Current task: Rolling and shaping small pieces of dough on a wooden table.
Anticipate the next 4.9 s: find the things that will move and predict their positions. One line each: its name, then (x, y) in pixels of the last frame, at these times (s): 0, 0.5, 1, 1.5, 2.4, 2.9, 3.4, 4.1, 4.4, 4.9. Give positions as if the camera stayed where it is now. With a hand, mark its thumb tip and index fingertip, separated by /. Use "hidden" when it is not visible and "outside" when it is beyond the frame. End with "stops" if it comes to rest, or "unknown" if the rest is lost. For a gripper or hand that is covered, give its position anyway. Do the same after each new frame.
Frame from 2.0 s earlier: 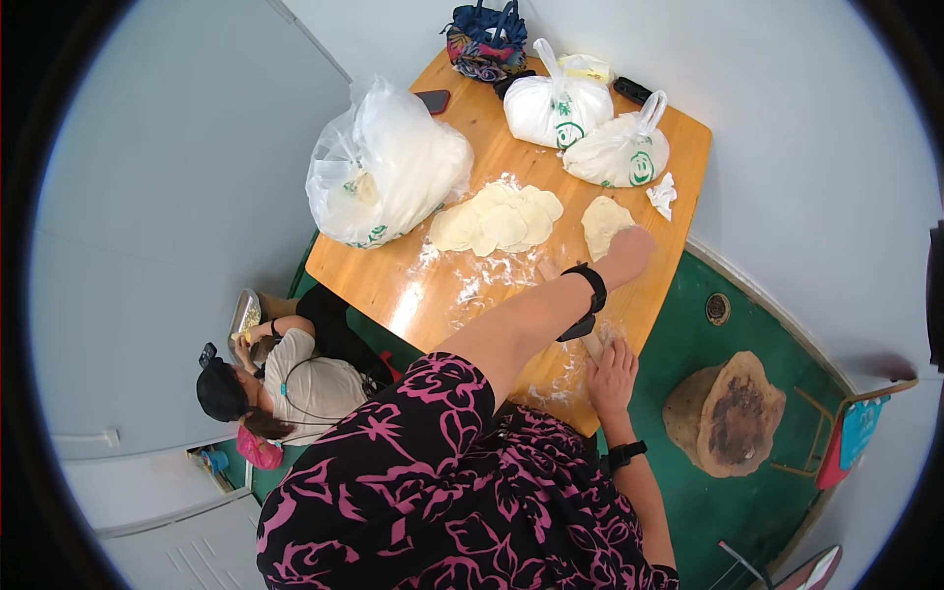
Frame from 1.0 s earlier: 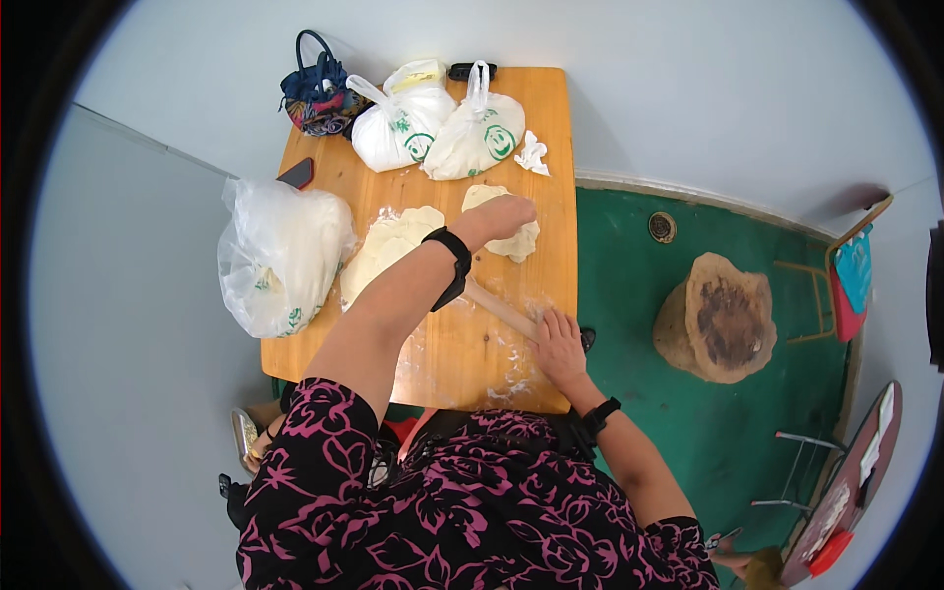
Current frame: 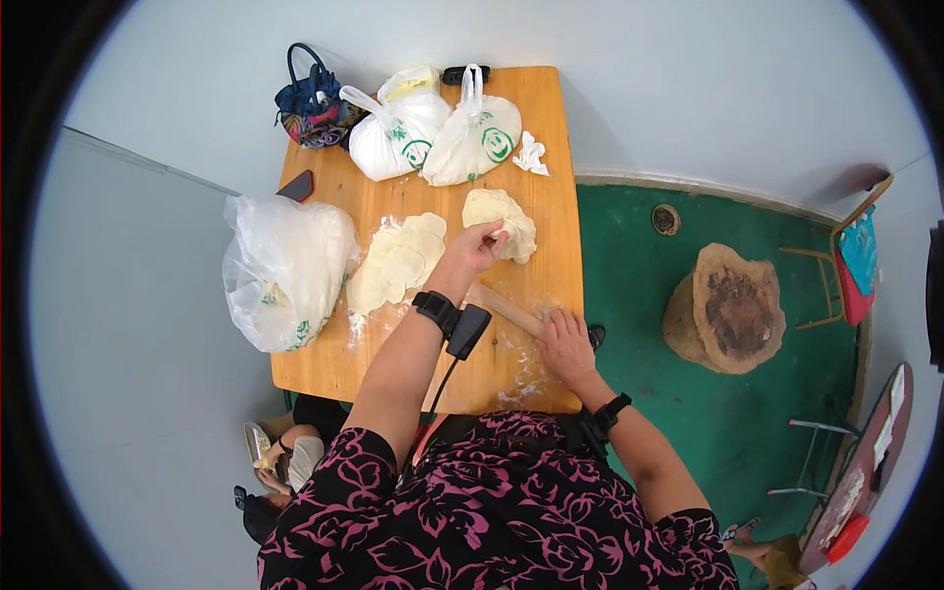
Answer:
small piece of dough: hidden hidden hidden hidden hidden hidden hidden hidden (487, 255) (468, 256)
left hand: (499, 218)/(500, 222) (504, 220)/(503, 218) (503, 227)/(501, 228) (502, 229)/(501, 229) (477, 228)/(477, 226) (477, 228)/(474, 228) (469, 225)/(463, 225) (500, 246)/(500, 254) (491, 244)/(492, 244) (455, 242)/(465, 244)
right hand: (542, 343)/(550, 321) (538, 343)/(549, 321) (510, 247)/(515, 218) (511, 238)/(509, 233) (484, 235)/(492, 235) (477, 238)/(484, 236) (476, 237)/(480, 235) (492, 250)/(492, 246) (499, 254)/(502, 249) (514, 228)/(515, 206)

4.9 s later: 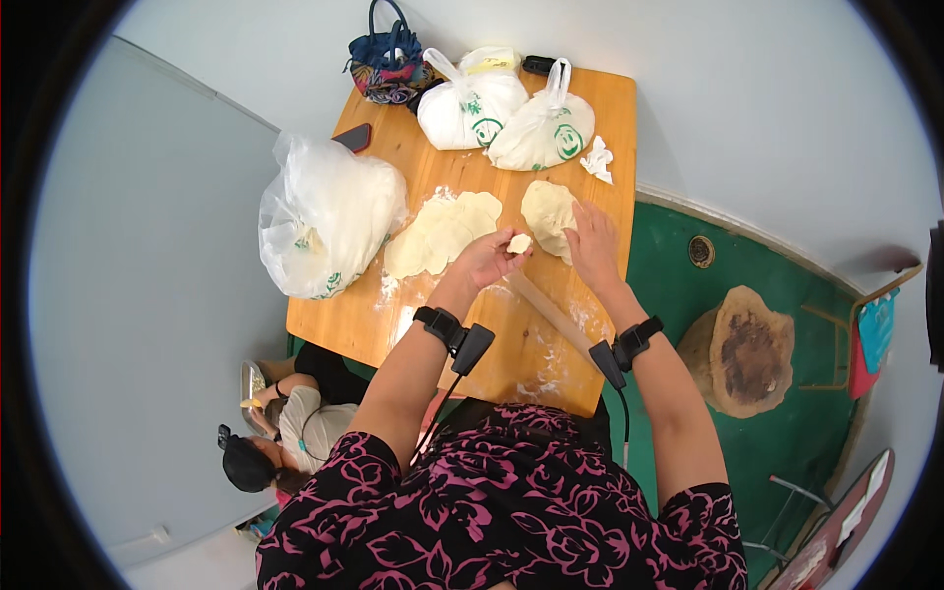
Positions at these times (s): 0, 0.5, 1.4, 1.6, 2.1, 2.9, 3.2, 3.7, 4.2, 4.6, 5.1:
small piece of dough: (519, 243) (501, 288) hidden hidden (494, 307) (518, 306) (518, 302) (519, 295) (514, 299) (513, 295) (528, 289)
left hand: (510, 227)/(519, 232) (480, 256)/(490, 277) (478, 297)/(500, 306) (483, 291)/(502, 297) (498, 303)/(508, 303) (479, 294)/(500, 293) (469, 293)/(496, 295) (461, 293)/(491, 289) (479, 301)/(498, 283) (476, 302)/(494, 281) (470, 301)/(494, 278)
right hand: (571, 227)/(577, 206) (556, 274)/(556, 264) (518, 291)/(519, 289) (488, 323)/(487, 300) (505, 313)/(503, 296) (517, 313)/(516, 296) (508, 320)/(501, 307) (528, 290)/(522, 284) (522, 292)/(516, 291) (505, 298)/(515, 283) (528, 280)/(522, 276)

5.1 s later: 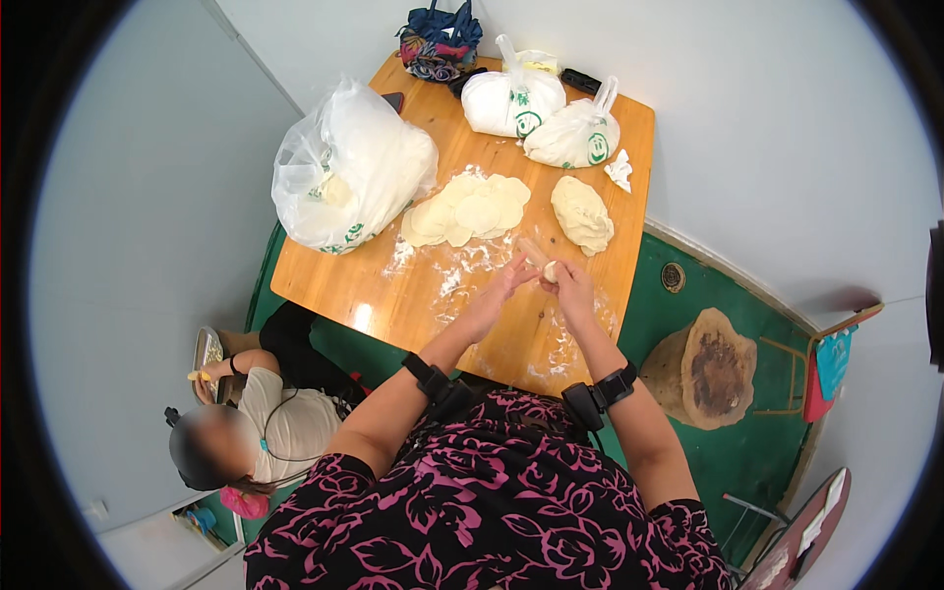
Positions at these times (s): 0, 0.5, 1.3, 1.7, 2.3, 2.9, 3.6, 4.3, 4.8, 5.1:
small piece of dough: (550, 271) (539, 279) (529, 289) (532, 294) (524, 291) (489, 324) (471, 370) (471, 362) (461, 348) (456, 361)
yellow tissue pack: (537, 62) (537, 62) (537, 62) (537, 62) (537, 62) (537, 62) (537, 62) (506, 15) (322, 237) (316, 252)
left hand: (508, 269)/(523, 255) (513, 277)/(526, 262) (530, 292)/(528, 277) (538, 298)/(532, 292) (522, 292)/(525, 297) (487, 327)/(490, 326) (469, 367)/(473, 369) (470, 361)/(470, 359) (458, 351)/(461, 350) (455, 367)/(455, 364)
right hand: (553, 262)/(544, 260) (541, 269)/(534, 271) (539, 285)/(547, 258) (539, 292)/(535, 288) (549, 274)/(545, 279) (649, 178)/(649, 182) (568, 84)/(574, 89) (543, 13)/(545, 28) (346, 226)/(363, 227) (336, 269)/(353, 267)

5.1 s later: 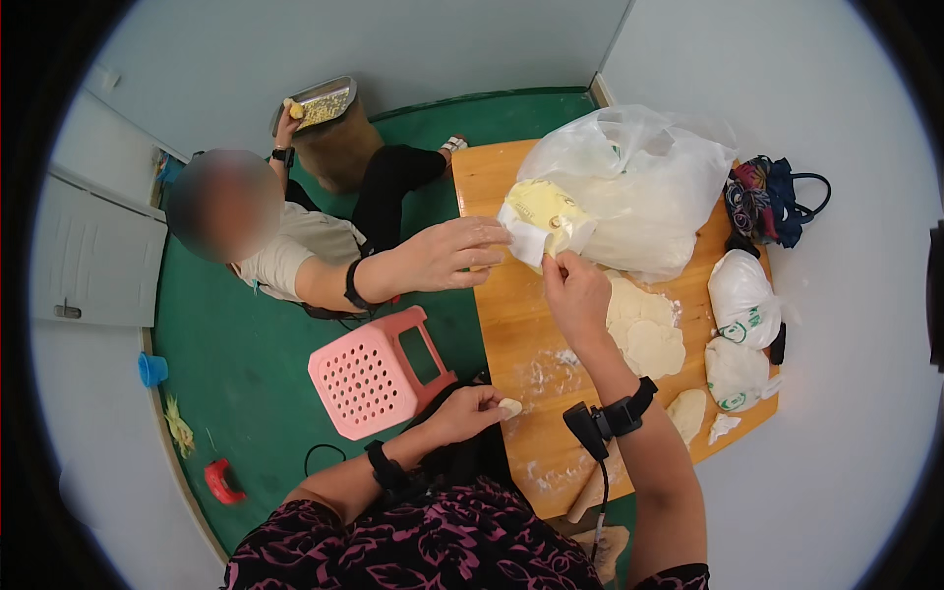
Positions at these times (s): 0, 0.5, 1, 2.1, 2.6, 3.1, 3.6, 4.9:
small piece of dough: (509, 407) (509, 401) (515, 395) (544, 390) (578, 397) (537, 376) (561, 371) (589, 432)
yellow tissue pack: (547, 220) (525, 217) (501, 231) (614, 274) (815, 374) (793, 305) (780, 273) (780, 273)
left hand: (505, 412)/(504, 405) (509, 407)/(503, 400) (517, 400)/(508, 393) (545, 399)/(540, 388) (576, 401)/(575, 395) (537, 381)/(536, 376) (558, 372)/(560, 368) (593, 437)/(594, 434)
right hand: (546, 259)/(557, 275) (540, 261)/(550, 272) (542, 261)/(552, 275) (646, 317)/(648, 330) (802, 398)/(791, 402) (788, 334)/(783, 338) (768, 367)/(773, 364) (592, 440)/(593, 428)

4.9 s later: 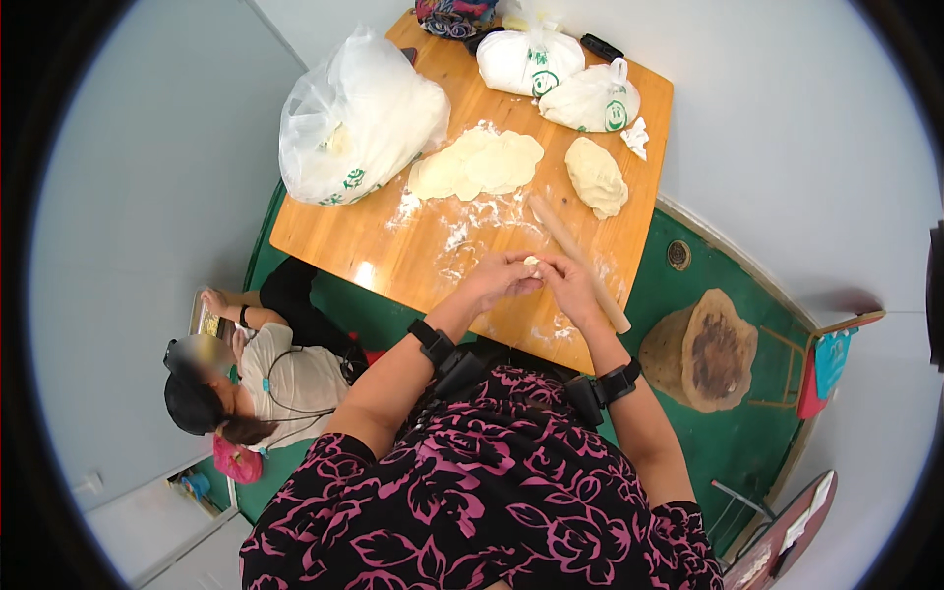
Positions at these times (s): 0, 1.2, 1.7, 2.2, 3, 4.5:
small piece of dough: (531, 264) (532, 260) (543, 250) (532, 236) (533, 239) (514, 263)
left hand: (533, 263)/(539, 261) (529, 253)/(535, 257) (539, 256)/(531, 247) (525, 246)/(522, 248) (531, 241)/(530, 241) (482, 255)/(477, 252)
right hand: (540, 266)/(533, 259) (534, 255)/(532, 252) (541, 253)/(536, 250) (541, 228)/(536, 227) (539, 244)/(533, 237) (596, 300)/(610, 285)

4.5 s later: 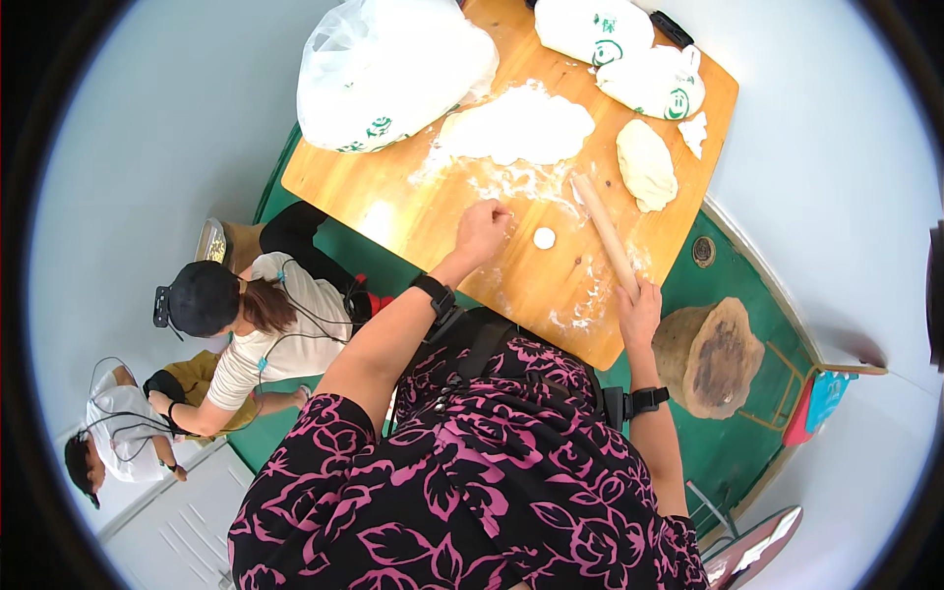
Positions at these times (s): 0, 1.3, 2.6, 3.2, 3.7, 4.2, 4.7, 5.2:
wooden rolling pin: (609, 239) (601, 243) (561, 234) (564, 232) (588, 216) (541, 237) (539, 232) (585, 205)
left hand: (512, 222)/(507, 218) (545, 238)/(544, 224) (534, 277)/(551, 250) (530, 278)/(549, 250) (538, 256)/(550, 246) (519, 269)/(529, 245) (515, 274)/(530, 246) (533, 250)/(542, 233)
right hand: (621, 292)/(638, 279) (615, 300)/(629, 290) (584, 282)/(598, 257) (594, 280)/(610, 251) (612, 275)/(627, 263) (571, 283)/(584, 260) (566, 275)/(578, 254) (594, 260)/(611, 256)

